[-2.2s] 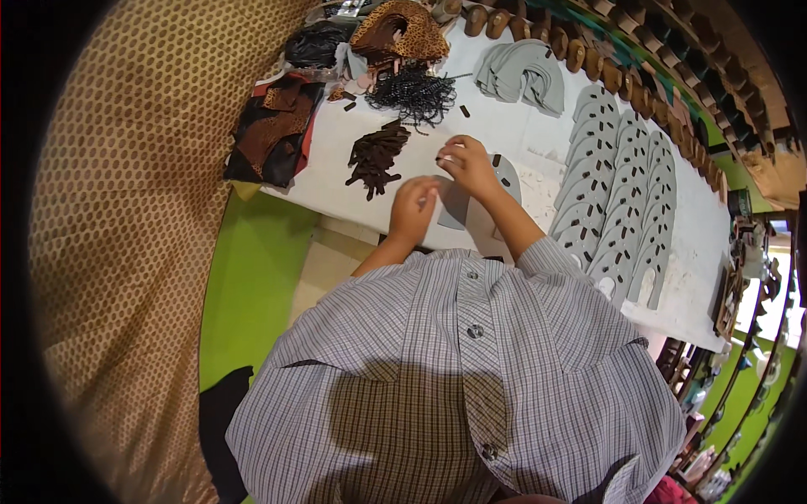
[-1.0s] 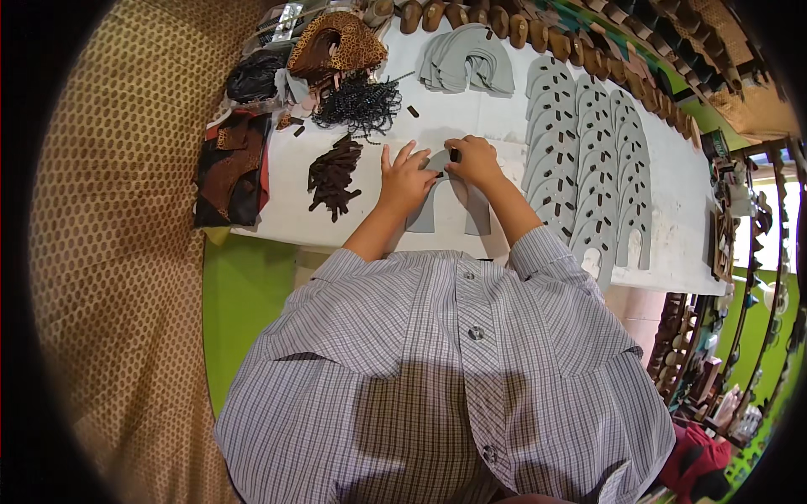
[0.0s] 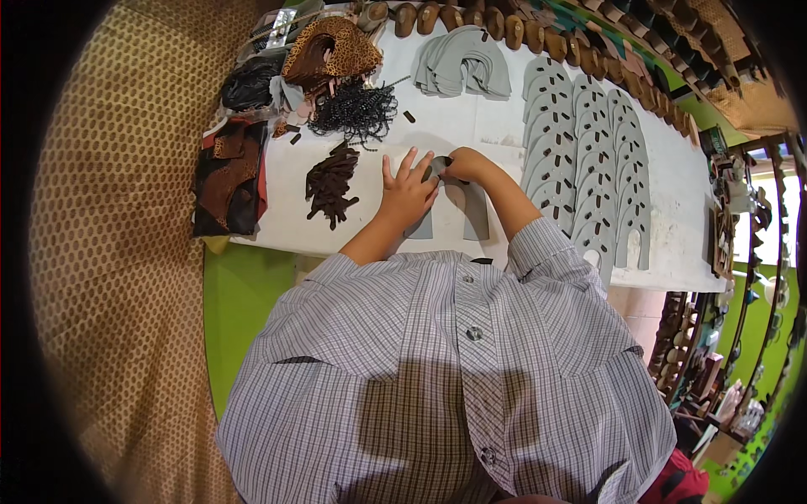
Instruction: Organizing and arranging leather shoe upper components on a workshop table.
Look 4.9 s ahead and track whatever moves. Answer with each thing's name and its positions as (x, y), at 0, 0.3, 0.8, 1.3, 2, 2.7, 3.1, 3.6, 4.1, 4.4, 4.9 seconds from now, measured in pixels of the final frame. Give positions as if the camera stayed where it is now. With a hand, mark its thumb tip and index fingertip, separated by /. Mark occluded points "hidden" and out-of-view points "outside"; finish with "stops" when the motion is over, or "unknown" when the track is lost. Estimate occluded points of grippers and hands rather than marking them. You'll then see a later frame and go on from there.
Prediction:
grey U-shaped leather shoe upper: (443, 169) (444, 171) (445, 176) (438, 184) (437, 185) (436, 188) (442, 182) (447, 172) (445, 168) stops
small dark brown strip: (440, 176) (438, 179) (436, 182) (422, 184) (419, 180) (419, 181) (427, 178) (436, 178) stops
left hand: (434, 191)/(435, 183) (438, 199)/(438, 181) (428, 190)/(433, 183) (420, 189)/(423, 186) (424, 183)/(423, 179) (419, 185)/(423, 178) (430, 184)/(427, 180) stops

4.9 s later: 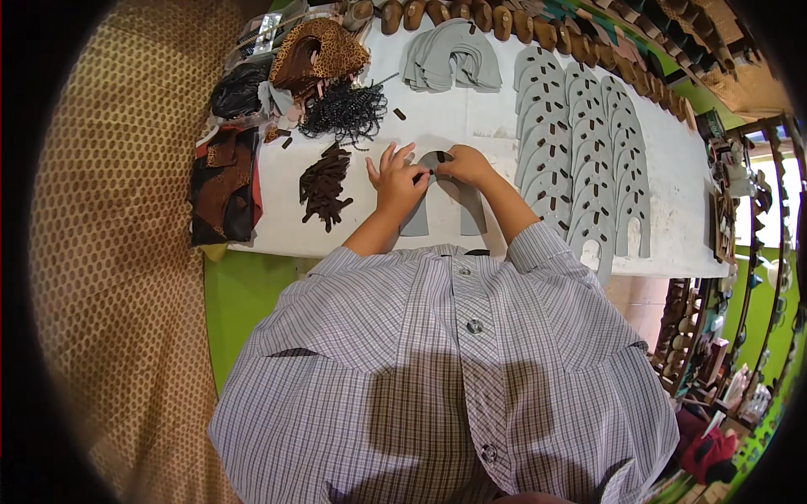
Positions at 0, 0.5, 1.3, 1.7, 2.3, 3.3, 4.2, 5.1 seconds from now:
grey U-shaped leather shoe upper: (435, 161) (435, 162) (434, 162) (433, 164) (438, 177) (429, 182) stops
left hand: (425, 177)/(423, 176) (427, 183)/(427, 177) (428, 177)/(424, 173) (428, 176)/(418, 159) (425, 176)/(415, 169) (416, 191)/(415, 188) (417, 190)/(418, 184) (418, 189)/(419, 181)

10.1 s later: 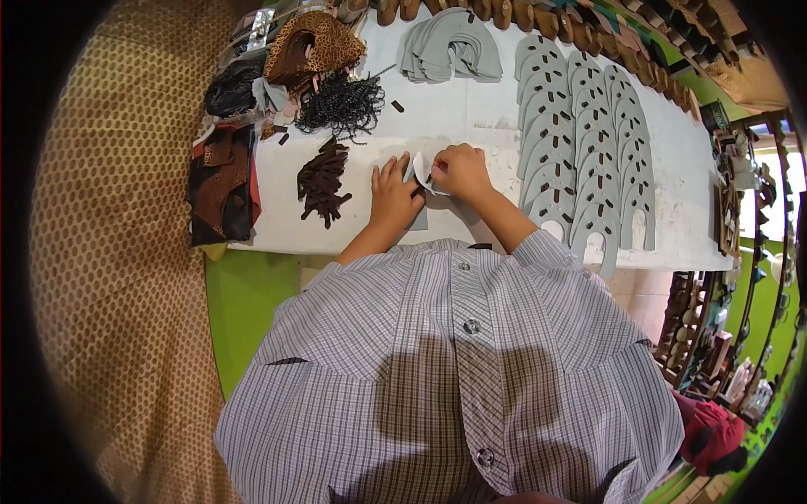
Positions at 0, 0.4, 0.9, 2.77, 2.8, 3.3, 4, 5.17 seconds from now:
grey U-shaped leather shoe upper: (424, 174) (426, 173) (426, 174) (447, 159) stops
small dark brown strip: (420, 185) (422, 185) (423, 184) (432, 167) (432, 167) (437, 166) hidden (434, 166)
right hand: (437, 171)/(440, 170) (439, 170)/(441, 166) (441, 166)/(441, 162) (464, 175)/(480, 177) (466, 176)/(481, 178) (469, 174)/(467, 164) (448, 201)/(457, 166) (460, 226)/(469, 195)

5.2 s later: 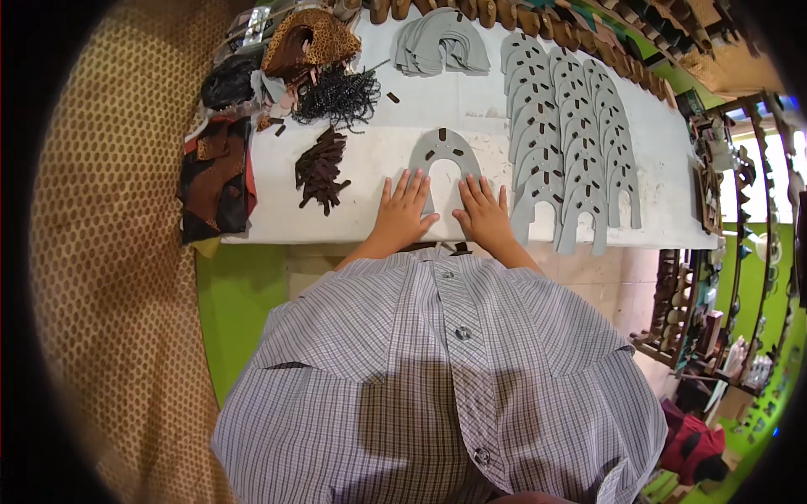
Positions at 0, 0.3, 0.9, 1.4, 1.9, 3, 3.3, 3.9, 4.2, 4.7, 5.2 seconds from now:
grey U-shaped leather shoe upper: (444, 145) (444, 147) (458, 158) (565, 208) (643, 194) (626, 203) stops
small dark brown strip: (429, 155) (431, 155) (440, 165) hidden hidden (625, 189) (621, 209) (622, 211) hidden hidden hidden
left hand: (434, 216)/(425, 178) (419, 216)/(419, 197) (425, 187)/(425, 184) (548, 194)/(546, 191) (638, 181)/(637, 176) (601, 245)/(602, 237) (595, 248)/(599, 228) (524, 222)/(501, 197) (527, 237)/(508, 206) (460, 205)/(441, 171) (449, 160)/(434, 126)
right hand: (456, 213)/(463, 183) (469, 210)/(472, 200) (494, 196)/(493, 189) (597, 223)/(597, 216) (665, 205)/(665, 201) (624, 242)/(625, 236) (613, 238)/(617, 225) (555, 240)/(553, 223) (529, 223)/(526, 205) (465, 203)/(467, 178) (460, 154)/(465, 130)

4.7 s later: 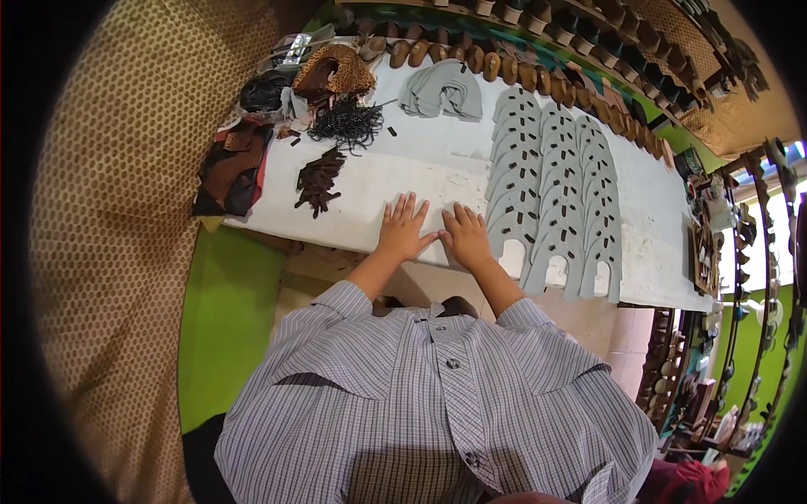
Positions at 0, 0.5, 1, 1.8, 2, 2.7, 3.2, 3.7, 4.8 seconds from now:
left hand: (436, 234)/(424, 202) (434, 193)/(425, 162) (407, 115)/(415, 102) (421, 91)/(421, 90) (421, 97)/(422, 96) (415, 118)/(416, 118) (422, 102)/(423, 101) (418, 107)/(420, 106) (418, 61)/(415, 58)
right hand: (441, 234)/(447, 212) (444, 190)/(452, 169) (468, 125)/(470, 111) (481, 112)/(480, 111) (482, 113)/(483, 113) (463, 125)/(472, 118) (460, 134)/(475, 115) (464, 142)/(473, 139) (504, 76)/(508, 76)

